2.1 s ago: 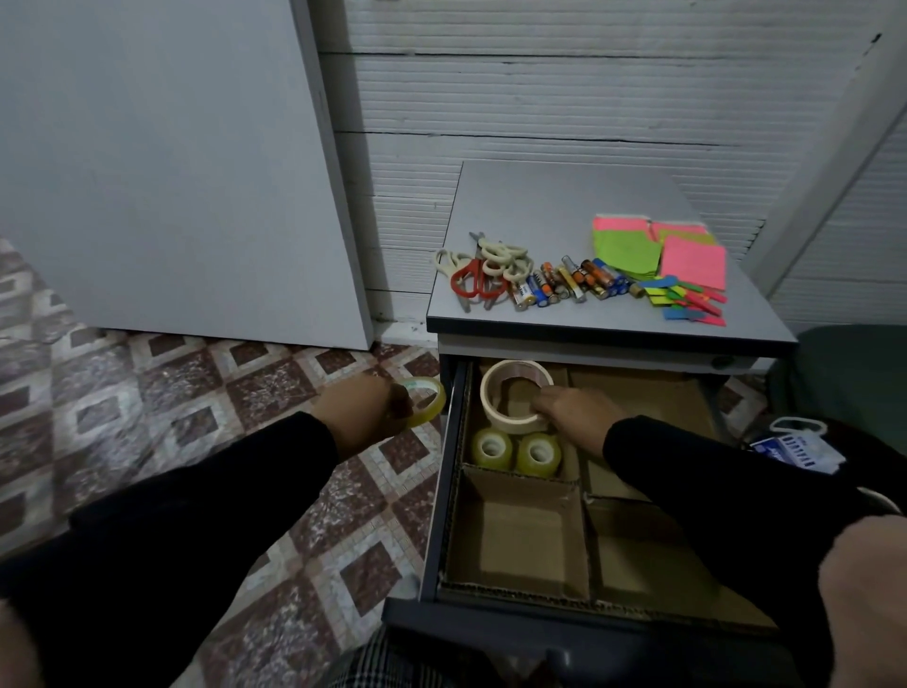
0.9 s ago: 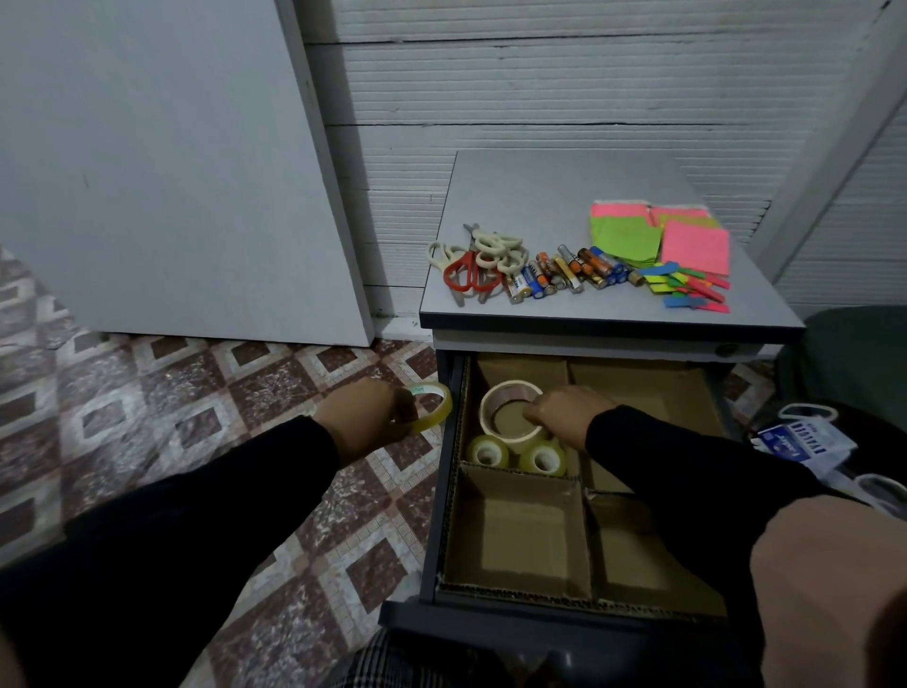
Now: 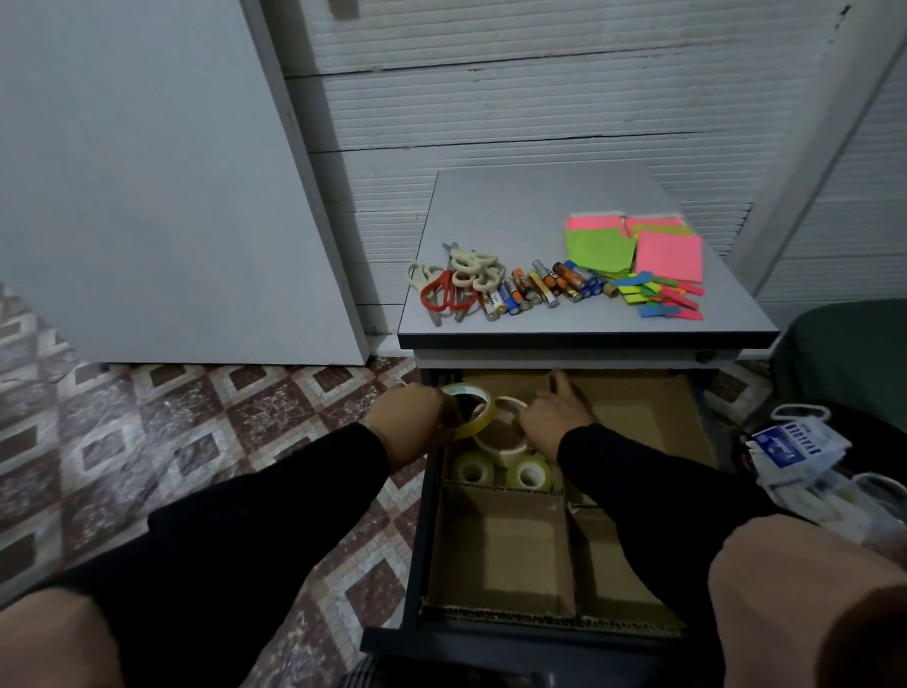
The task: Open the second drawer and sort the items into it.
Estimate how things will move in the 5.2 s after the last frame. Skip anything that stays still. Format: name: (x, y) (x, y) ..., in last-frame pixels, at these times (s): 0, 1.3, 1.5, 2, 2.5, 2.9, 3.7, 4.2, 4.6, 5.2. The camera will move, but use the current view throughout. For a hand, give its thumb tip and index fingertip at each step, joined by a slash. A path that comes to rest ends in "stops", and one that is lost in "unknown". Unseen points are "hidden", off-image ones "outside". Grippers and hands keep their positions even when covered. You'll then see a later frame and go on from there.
large clear yellowish tape roll: (465, 411) (515, 421) (506, 425) stops
orange and blue battery pair: (567, 279) (567, 279) (567, 279) (567, 279) (567, 279) (570, 279) (585, 249) (570, 308) (543, 434) (533, 573)
white and black-orange battery pair: (526, 287) (526, 287) (526, 287) (526, 287) (526, 287) (528, 286) (535, 266) (516, 312) (476, 430) (422, 506)
left hand: (461, 421)/(459, 418) (489, 434)/(508, 416) (501, 391)/(513, 383) (525, 304)/(517, 274) (542, 295)/(523, 263) (547, 295)/(519, 274) (551, 271)/(532, 236) (532, 337)/(518, 287) (494, 454)/(481, 390) (437, 530)/(426, 469)
right hand: (531, 421)/(523, 420) (613, 456)/(606, 440) (588, 381)/(571, 368) (604, 286)/(569, 254) (581, 295)/(550, 254) (577, 293)/(552, 261) (586, 272)/(568, 231) (571, 345)/(554, 292) (544, 469)/(524, 410) (534, 550)/(518, 524)

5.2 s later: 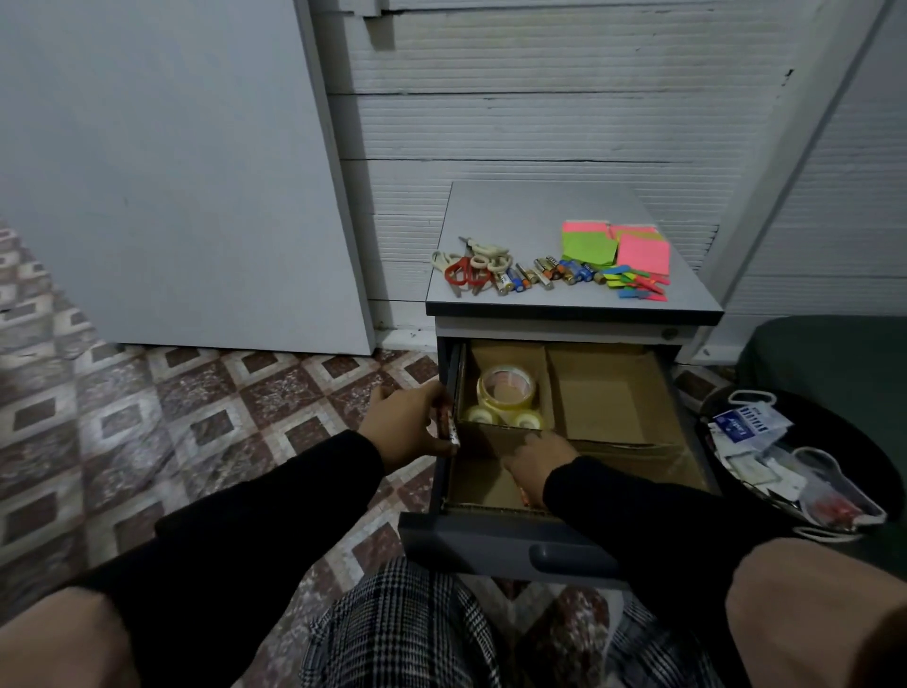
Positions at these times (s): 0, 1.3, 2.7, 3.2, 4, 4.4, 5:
white and black-orange battery pair: (446, 424) (430, 434) (514, 481) (515, 483) (514, 476) stops
left hand: (457, 442)/(449, 399) (446, 454)/(441, 412) (509, 482)/(506, 468) (517, 466)/(502, 467) (511, 468)/(502, 462) (515, 460)/(505, 451) (505, 327)/(496, 319)
right hand: (529, 474)/(516, 459) (502, 478)/(490, 460) (588, 469)/(570, 447) (590, 469)/(569, 445) (605, 461)/(584, 442) (594, 440)/(575, 423) (583, 310)/(570, 296)

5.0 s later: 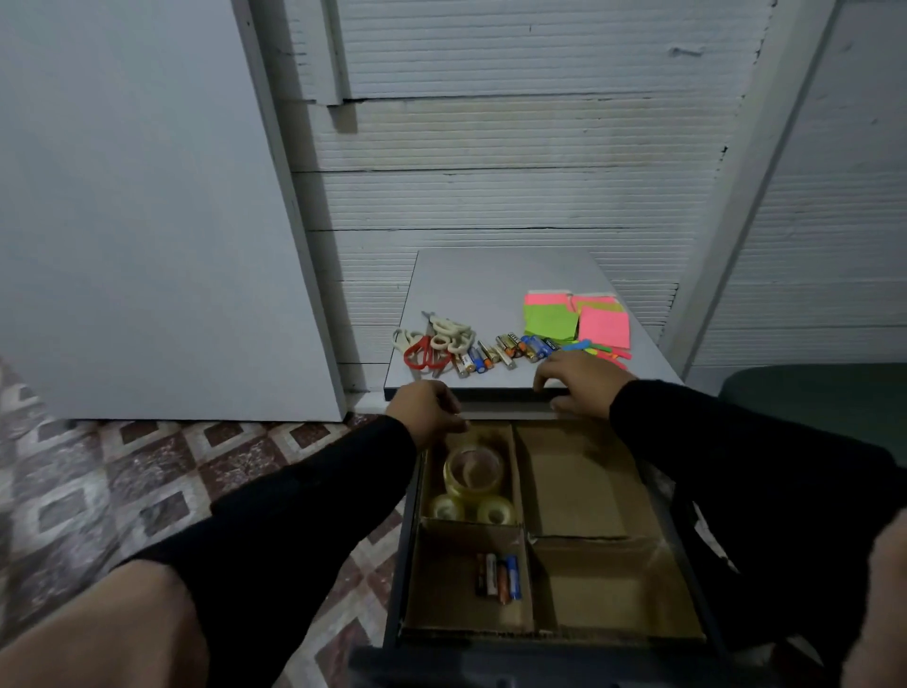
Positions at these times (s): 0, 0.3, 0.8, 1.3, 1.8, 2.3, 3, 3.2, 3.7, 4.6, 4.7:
gold and black battery pair: (509, 346) (509, 346) (510, 345) (513, 339) (539, 324) (556, 326) (561, 327) (556, 335) (514, 453) (466, 585) (471, 590)
silver and copper battery pair: (496, 355) (496, 355) (496, 355) (496, 355) (496, 355) (510, 348) (512, 340) (508, 347) (478, 461) (389, 542) (388, 545)
left hand: (466, 416)/(457, 406) (460, 393)/(452, 385) (450, 396)/(445, 387) (456, 395)/(453, 387) (518, 367)/(495, 339) (532, 360)/(499, 350) (534, 348)/(508, 336) (533, 362)/(510, 342) (499, 479)/(484, 440) (406, 558)/(393, 516) (405, 559)/(390, 518)
right hand: (546, 394)/(532, 377) (527, 351)/(510, 326) (520, 358)/(499, 326) (520, 348)/(500, 320) (545, 340)/(529, 306) (558, 345)/(545, 304) (560, 347)/(546, 305) (559, 361)/(541, 317) (517, 476)/(497, 428) (478, 583)/(462, 555) (479, 583)/(462, 553)

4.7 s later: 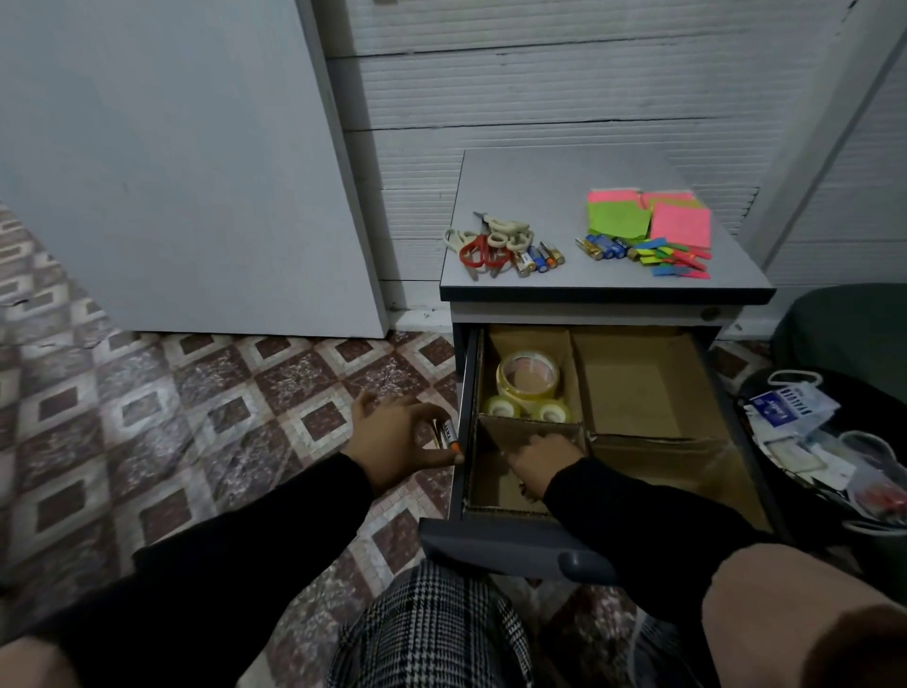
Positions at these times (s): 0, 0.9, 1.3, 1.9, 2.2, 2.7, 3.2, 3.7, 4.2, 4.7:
silver and copper battery pair: (448, 437) (446, 441) (465, 446) hidden hidden hidden (520, 472) (511, 470) (502, 468) (502, 468)
left hand: (467, 449)/(449, 413) (467, 453)/(451, 415) (486, 462)/(472, 419) (512, 454)/(508, 432) (510, 461)/(504, 451) (511, 456)/(506, 455) (513, 457)/(509, 453) (528, 459)/(525, 450) (520, 450)/(526, 436) (548, 314)/(544, 295)
right hand: (532, 478)/(514, 452) (528, 482)/(511, 461) (518, 469)/(523, 458) (575, 451)/(562, 440) (598, 446)/(590, 446) (605, 459)/(601, 468) (606, 462)/(601, 472) (604, 464)/(599, 474) (604, 429)/(599, 431) (629, 308)/(615, 296)

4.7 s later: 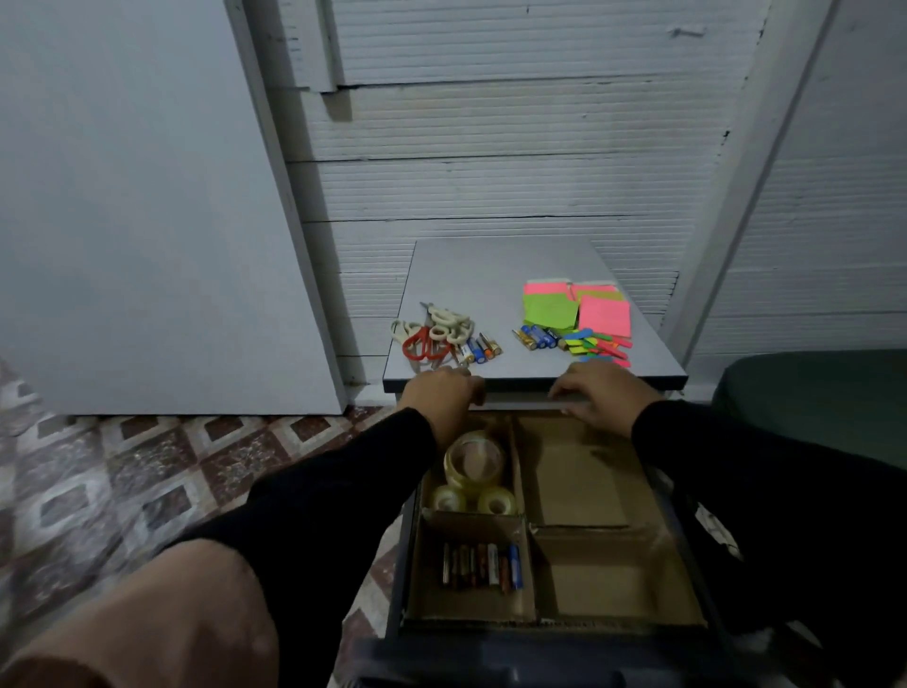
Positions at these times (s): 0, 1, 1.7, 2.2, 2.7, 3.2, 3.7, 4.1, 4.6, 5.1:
blue and black battery pair: (546, 336) (550, 334) (536, 337) (538, 340) (535, 347) (494, 462) (449, 572) (446, 566) (442, 559) (437, 573)
blue and gold battery pair: (529, 338) (534, 332) (522, 339) (523, 340) (512, 354) (461, 469) (381, 556) (364, 561) (372, 565) (368, 568)
left hand: (484, 406)/(481, 386) (537, 345)/(518, 335) (528, 351)/(511, 337) (527, 349)/(512, 337) (515, 367)/(503, 339) (461, 491)/(452, 457) (387, 576)/(385, 529) (373, 578)/(369, 532) stops
right hand: (559, 398)/(547, 385) (561, 331)/(539, 319) (538, 355)/(520, 317) (538, 352)/(530, 325) (533, 372)/(521, 332) (493, 503)/(477, 451) (453, 593)/(442, 550) (459, 575)/(451, 530) (437, 582)/(437, 539) (453, 570)/(434, 554)

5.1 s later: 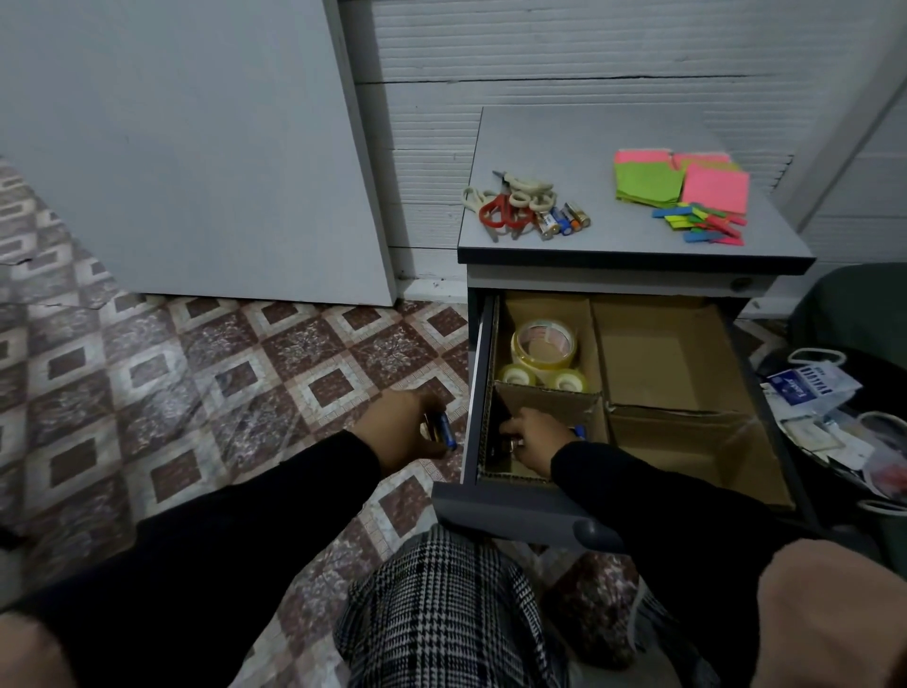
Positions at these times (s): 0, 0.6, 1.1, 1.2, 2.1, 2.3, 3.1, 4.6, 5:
blue and gold battery pair: (442, 430) (448, 426) (484, 425) (515, 433) (567, 467) (568, 471) (570, 474) stops
left hand: (451, 442)/(445, 402) (455, 440)/(452, 399) (497, 443)/(496, 402) (525, 448)/(526, 410) (567, 463)/(565, 451) (562, 461)/(554, 450) (562, 470)/(549, 445) (555, 266)/(546, 262) (548, 237)/(539, 223)
right hand: (518, 444)/(498, 429) (509, 456)/(498, 447) (557, 427)/(542, 431) (579, 407)/(563, 405) (638, 399)/(632, 397) (633, 395)/(626, 393) (614, 403)/(604, 400) (625, 247)/(608, 241) (573, 234)/(564, 202)

